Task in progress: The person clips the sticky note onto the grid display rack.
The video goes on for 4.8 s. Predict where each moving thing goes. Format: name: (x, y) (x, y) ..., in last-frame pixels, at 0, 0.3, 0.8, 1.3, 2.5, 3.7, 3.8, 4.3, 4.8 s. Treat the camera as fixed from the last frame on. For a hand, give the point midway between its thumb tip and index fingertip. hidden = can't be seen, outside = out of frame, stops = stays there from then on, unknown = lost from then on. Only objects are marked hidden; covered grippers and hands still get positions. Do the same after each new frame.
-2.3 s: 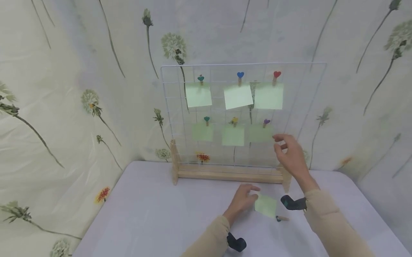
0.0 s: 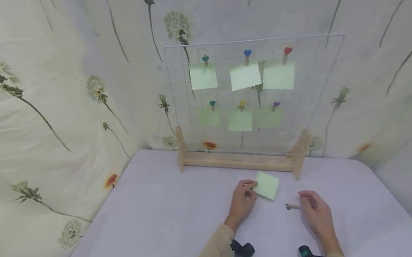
light green sticky note: (267, 186) (266, 187) (258, 183) (254, 182) (249, 180) (221, 170) (220, 168) (218, 163) (212, 157)
left hand: (262, 185) (262, 186) (256, 184) (254, 183) (242, 175) (222, 162) (221, 160) (218, 155) (213, 150)
right hand: (306, 190) (306, 192) (306, 192) (306, 192) (301, 193) (291, 204) (291, 202) (297, 198) (298, 194)

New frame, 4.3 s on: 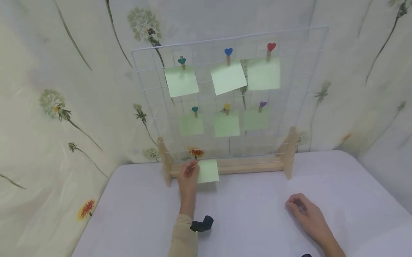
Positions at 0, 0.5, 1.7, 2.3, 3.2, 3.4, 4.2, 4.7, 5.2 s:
light green sticky note: (207, 171) (201, 165) (199, 158) (194, 154) (194, 152) (193, 153) (193, 153) (197, 155) (196, 155)
small wooden clothespin with dark heart: (291, 207) (294, 205) (293, 198) (293, 197) (256, 179) (248, 175) (230, 162) (217, 156) (215, 152)
left hand: (206, 163) (201, 158) (199, 157) stops
right hand: (292, 198) (292, 194) (299, 193) (297, 190) (264, 176) (256, 173) (236, 161) (225, 154) (222, 150)

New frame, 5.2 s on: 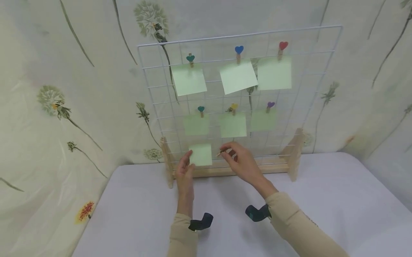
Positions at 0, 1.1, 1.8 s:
small wooden clothespin with dark heart: (221, 153) (212, 146) (207, 139)
right hand: (228, 151) (220, 143) (213, 137)

